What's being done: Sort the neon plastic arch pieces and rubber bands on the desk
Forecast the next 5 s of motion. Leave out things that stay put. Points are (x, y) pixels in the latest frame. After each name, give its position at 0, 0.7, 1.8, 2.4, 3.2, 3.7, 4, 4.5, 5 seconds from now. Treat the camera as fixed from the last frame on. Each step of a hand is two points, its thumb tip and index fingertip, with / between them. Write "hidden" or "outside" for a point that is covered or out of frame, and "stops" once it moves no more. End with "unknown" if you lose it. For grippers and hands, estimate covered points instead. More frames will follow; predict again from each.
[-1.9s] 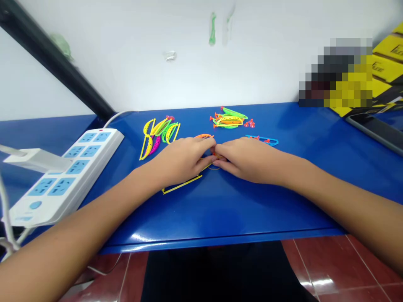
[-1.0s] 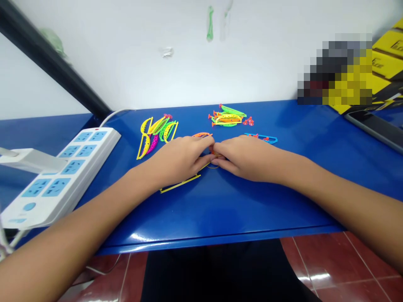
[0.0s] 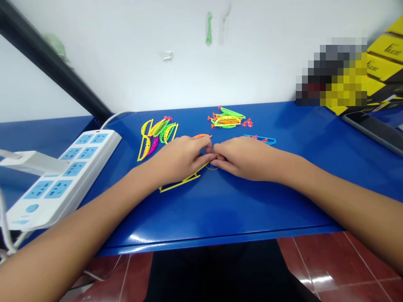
yellow plastic arch piece: (202, 168) (200, 150) (199, 139) (198, 138) (200, 137) stops
left hand: (213, 157)/(207, 158) (216, 143)/(208, 146) (214, 137)/(205, 133) (215, 135)/(204, 132) (212, 140)/(207, 137) (215, 139)/(209, 137) (214, 138)/(209, 137) (214, 138)/(209, 138) (213, 142)/(209, 142)
right hand: (213, 162)/(219, 163) (222, 119)/(227, 132) (217, 141)/(224, 148) (211, 133)/(215, 136) (212, 131)/(210, 131) (212, 132)/(211, 132) (214, 130)/(210, 132) (218, 131)/(212, 138) (215, 134)/(208, 144)

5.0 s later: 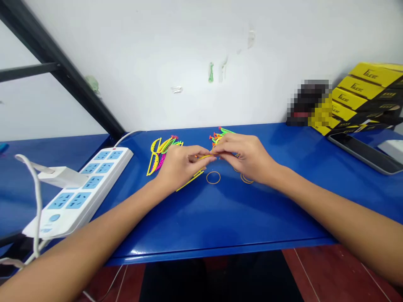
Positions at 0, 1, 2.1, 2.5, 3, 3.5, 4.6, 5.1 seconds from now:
yellow plastic arch piece: (205, 157) (205, 155) (200, 160) (201, 154) (207, 158) (207, 160) (209, 171) (209, 171)
left hand: (214, 159)/(211, 159) (214, 156)/(211, 157) (213, 151)/(202, 153) (214, 154)/(205, 155) (217, 160)/(212, 156) (218, 162)/(214, 160) (213, 173)/(211, 174) (213, 173)/(210, 174)
right hand: (217, 153)/(210, 161) (214, 148)/(212, 146) (218, 166)/(218, 169) (217, 158)/(215, 162) (216, 151)/(211, 153) (217, 152)/(211, 157) (216, 168)/(219, 175) (217, 169)/(220, 175)

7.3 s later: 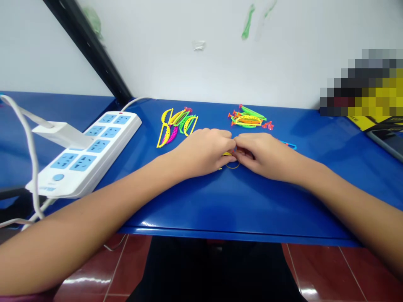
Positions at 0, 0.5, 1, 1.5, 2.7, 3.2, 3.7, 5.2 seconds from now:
yellow plastic arch piece: (227, 154) (228, 155) (228, 157) hidden (223, 128) (226, 124) (223, 131) (223, 127)
small red plastic peg: hidden hidden hidden hidden (232, 150) (232, 150) hidden (237, 119)
left hand: (230, 156)/(226, 157) (229, 159)/(227, 155) (230, 161)/(227, 154) (228, 162)/(225, 155) (236, 131)/(228, 134) (232, 126)/(230, 128) (229, 131)/(229, 131) (231, 125)/(226, 131)
right hand: (236, 153)/(241, 160) (235, 154)/(240, 160) (235, 155)/(238, 160) (235, 155)/(240, 161) (240, 128)/(237, 135) (237, 138)/(238, 143) (233, 147)/(233, 152) (240, 121)/(236, 128)

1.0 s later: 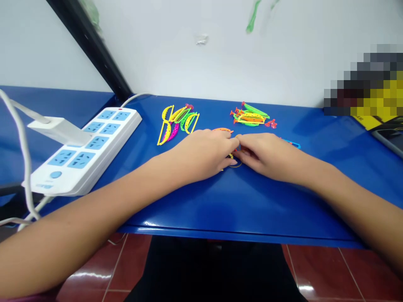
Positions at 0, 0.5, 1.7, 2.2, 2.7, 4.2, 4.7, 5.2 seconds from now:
yellow plastic arch piece: (230, 156) hidden (226, 126) (229, 122) (225, 129) (226, 124) (229, 124) (231, 121)
small red plastic peg: hidden hidden (235, 149) (235, 149) hidden (242, 116) (250, 112) (249, 116)
left hand: (232, 160)/(229, 153) (230, 161)/(227, 153) (239, 129)/(231, 132) (235, 124)/(232, 126) (232, 129)/(231, 129) (235, 123)/(228, 129) (235, 124)/(234, 121) (233, 126)/(240, 111)
right hand: (237, 153)/(241, 159) (237, 154)/(242, 160) (244, 126)/(240, 133) (240, 136)/(240, 142) (235, 146)/(236, 151) (244, 119)/(240, 126) (259, 104)/(244, 137) (242, 134)/(246, 152)

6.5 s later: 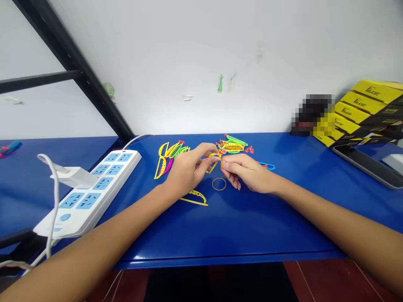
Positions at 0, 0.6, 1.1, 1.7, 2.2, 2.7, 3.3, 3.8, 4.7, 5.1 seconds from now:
yellow plastic arch piece: (212, 163) (213, 163) (211, 160) (211, 161) (213, 160) (212, 160) (206, 151) (219, 153) (211, 150) (191, 131)
small red plastic peg: (223, 152) (223, 152) (221, 150) (222, 151) (222, 150) (215, 144) (207, 137) (216, 138) (206, 131) (190, 114)
left hand: (216, 159)/(217, 153) (218, 160)/(221, 154) (218, 159)/(219, 148) (219, 159)/(219, 150) (220, 161)/(219, 148) (221, 162)/(219, 147) (211, 146)/(207, 143) (219, 145)/(212, 146) (208, 139)/(206, 143) (190, 125)/(189, 132)
right hand: (221, 168)/(230, 178) (219, 166)/(230, 178) (221, 150)/(222, 164) (221, 152)/(224, 165) (222, 150)/(219, 153) (218, 160)/(212, 154) (216, 168)/(211, 160) (211, 175)/(211, 175) (209, 164)/(213, 169) (229, 144)/(225, 146)

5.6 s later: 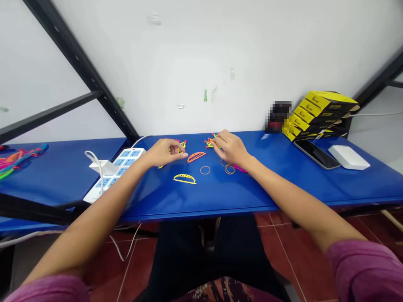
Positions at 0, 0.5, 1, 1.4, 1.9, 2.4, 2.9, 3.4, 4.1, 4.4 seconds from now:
yellow plastic arch piece: (184, 179) (190, 165) (205, 150) (202, 153) (202, 151) (205, 152) (202, 149) (199, 147) (209, 157) (210, 159)
tan rubber band: (205, 169) (207, 166) (211, 143) hidden hidden hidden hidden hidden hidden hidden
left hand: (188, 155)/(183, 154) (198, 167)/(194, 166) (211, 152)/(206, 148) (209, 149)/(205, 152) (208, 147)/(206, 149) (209, 152)/(210, 152) (204, 146)/(203, 146) (203, 143)/(202, 144) (211, 157)/(212, 159) (212, 159)/(214, 161)
right hand: (213, 144)/(212, 146) (206, 160)/(207, 161) (210, 138)/(212, 139) (219, 138)/(218, 135) (217, 138)/(222, 138) (209, 150)/(208, 146) (207, 152)/(207, 149) (204, 157)/(200, 146) (223, 163)/(226, 163) (225, 160)/(226, 162)

